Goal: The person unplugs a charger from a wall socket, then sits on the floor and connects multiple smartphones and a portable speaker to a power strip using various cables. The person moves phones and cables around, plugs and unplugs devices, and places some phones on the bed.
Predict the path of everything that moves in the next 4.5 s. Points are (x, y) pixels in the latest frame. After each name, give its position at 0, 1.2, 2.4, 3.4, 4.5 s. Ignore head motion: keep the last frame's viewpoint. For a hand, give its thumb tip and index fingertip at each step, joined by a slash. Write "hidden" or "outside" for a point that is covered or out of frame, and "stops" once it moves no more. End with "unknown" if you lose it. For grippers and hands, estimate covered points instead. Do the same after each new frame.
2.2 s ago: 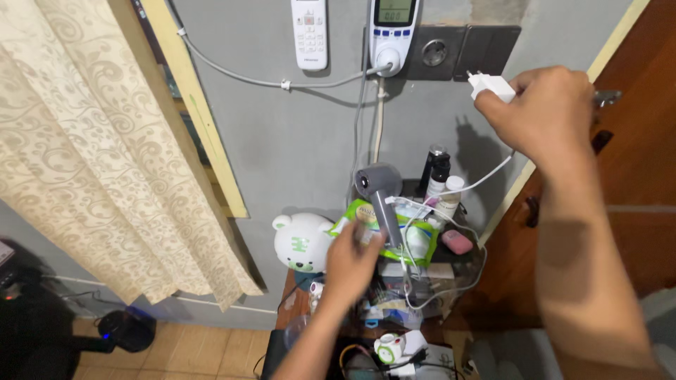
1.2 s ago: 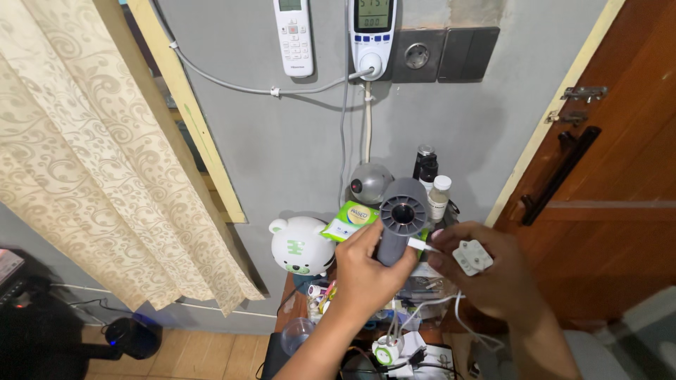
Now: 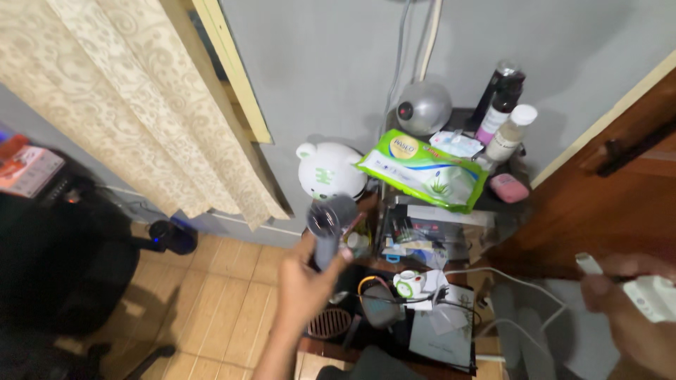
white charger with cable: (650, 298) (543, 300) (540, 235) outside hidden
grey handheld fan: (328, 227) (345, 260) (378, 286) hidden hidden
left hand: (346, 253)/(337, 233) (359, 274)/(340, 278) outside outside unknown
right hand: (587, 279)/(588, 284) (502, 296)/(507, 295) (568, 235)/(538, 227) (180, 328)/(185, 328) unknown

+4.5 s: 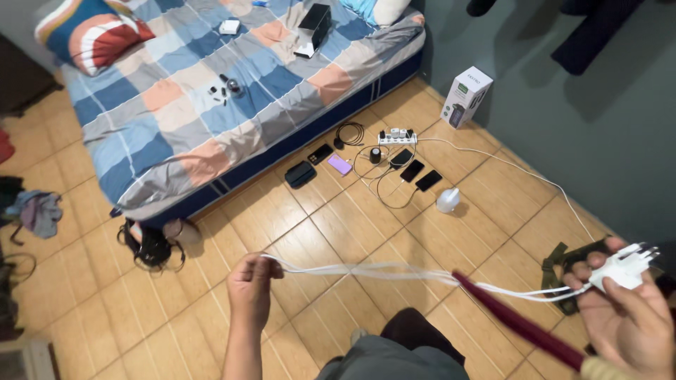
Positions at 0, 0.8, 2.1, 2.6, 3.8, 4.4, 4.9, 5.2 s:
white charger with cable: (621, 269) (434, 88) (388, 83) (389, 107) (371, 117) stops
left hand: (264, 259)/(272, 259) (293, 119)/(294, 118) (345, 78)/(344, 70) (345, 77)/(335, 69) (349, 163)/(348, 163) stops
right hand: (611, 281)/(615, 257) (429, 99)/(435, 89) (386, 86)/(389, 81) (372, 110)/(376, 105) (411, 178)/(421, 178) (411, 170)/(427, 178) stops

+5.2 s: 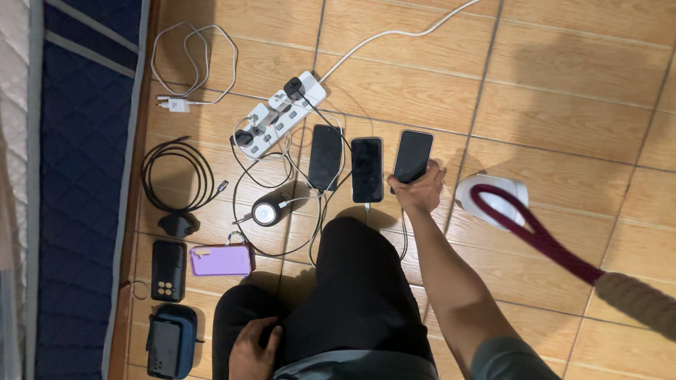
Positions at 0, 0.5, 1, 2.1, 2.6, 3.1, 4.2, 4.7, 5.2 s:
smartphone with dark patterned wallpaper: (412, 158) (412, 160) (410, 162) (409, 177) stops
left hand: (278, 327)/(273, 320) (276, 327)/(271, 320) (280, 320)/(276, 312) (303, 303)/(302, 296) (290, 307)/(290, 301) (270, 318)/(270, 310) (341, 254)/(336, 257) (386, 304)/(378, 298) (243, 200)/(236, 184)
right hand: (389, 181)/(432, 163) (387, 181)/(431, 162) (397, 193)/(417, 175) (396, 210)/(413, 183) (359, 200)/(371, 173) (399, 214)/(402, 195) (388, 293)/(388, 281) (404, 187)/(393, 177) (333, 111)/(326, 94)

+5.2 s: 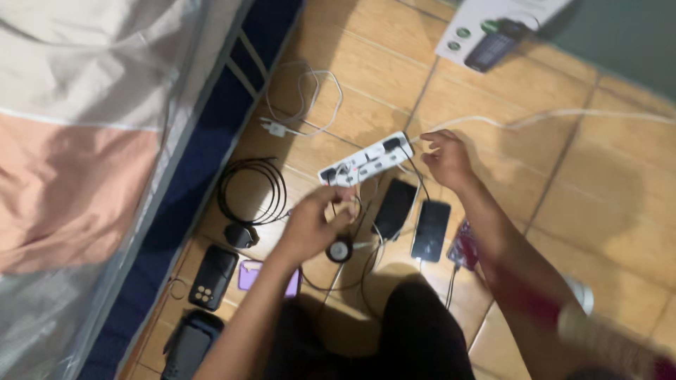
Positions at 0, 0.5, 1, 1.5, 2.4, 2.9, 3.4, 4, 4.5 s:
smartphone with dark patterned wallpaper: (463, 245) (463, 245) (463, 245) (463, 245) (463, 245) (463, 245) (470, 235) (490, 271) (567, 348)
black charger with thin cable: (392, 144) (392, 149) (481, 216) (405, 269) (400, 267) (398, 286) (393, 323) (363, 309) outside
left hand: (350, 214)/(347, 198) (366, 265)/(367, 254) (388, 275)/(378, 248) (394, 276)/(394, 267) (391, 282)/(392, 272) (393, 303)/(392, 292) (377, 341)/(388, 333) (331, 337)/(334, 321) outside
right hand: (426, 158)/(425, 141) (390, 148)/(391, 138) (462, 218)/(466, 206) (419, 165)/(410, 149) (435, 162)/(429, 120) (464, 233)/(502, 218) (445, 247)/(488, 240) (458, 285)/(499, 268) (464, 338)/(572, 315)

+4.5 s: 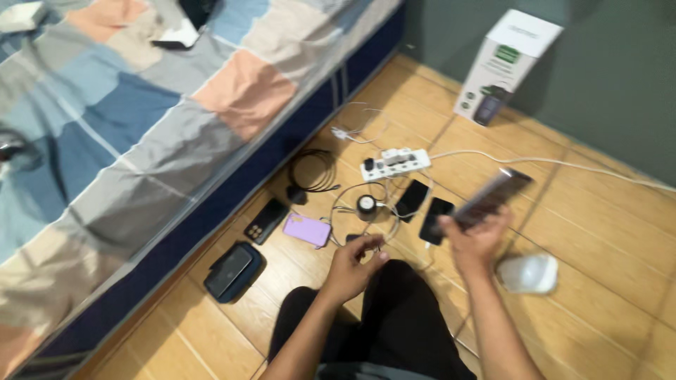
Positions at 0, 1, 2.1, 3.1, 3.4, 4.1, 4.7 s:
smartphone with dark patterned wallpaper: (490, 199) (189, 141) (64, 132) hidden hidden hidden hidden
black charger with thin cable: (357, 243) (304, 276) (275, 234) (548, 191) (534, 178) (522, 168) (520, 194)
left hand: (386, 253)/(383, 236) (297, 277)/(310, 289) (231, 240)/(245, 252) (425, 252)/(430, 255) (461, 252)/(467, 251) (471, 199)/(472, 201) (483, 208)/(493, 196)
right hand: (443, 220)/(500, 203) (227, 109)/(194, 128) (269, 253)/(255, 257) (565, 186)/(529, 198) (568, 173)/(564, 179) (570, 158)/(565, 157) (540, 211)/(538, 210)

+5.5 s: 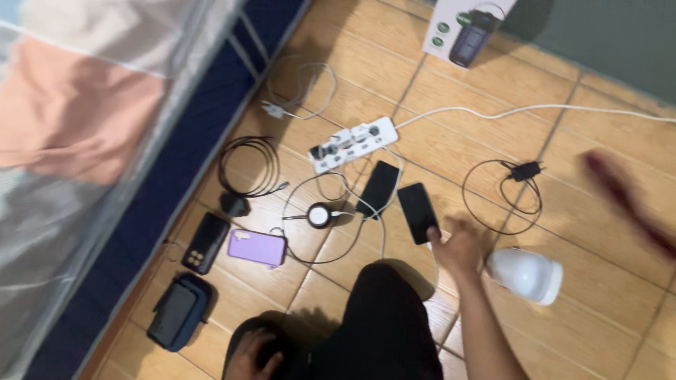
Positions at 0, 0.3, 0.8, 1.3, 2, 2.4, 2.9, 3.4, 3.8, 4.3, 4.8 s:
smartphone with blue and orange wallpaper: (418, 212) (426, 198) (418, 205) (415, 209) (414, 201) stops
left hand: (283, 354)/(276, 326) (271, 359)/(259, 330) (262, 370)/(249, 345) (275, 340)/(268, 321) (348, 303)/(348, 288) (346, 304)/(348, 290) (335, 286)/(337, 277) (327, 278)/(330, 270) (329, 279)/(332, 270) (328, 284)/(330, 275) (323, 285)/(325, 276)
right hand: (431, 231)/(446, 219) (402, 211)/(405, 209) (401, 222)/(431, 204) (409, 241)/(422, 231) (412, 250)/(424, 231) (411, 249)/(423, 232) (403, 148)/(403, 142) (388, 120)/(389, 116) (368, 158)/(366, 142) (367, 158)/(356, 142) (369, 150)/(358, 140)

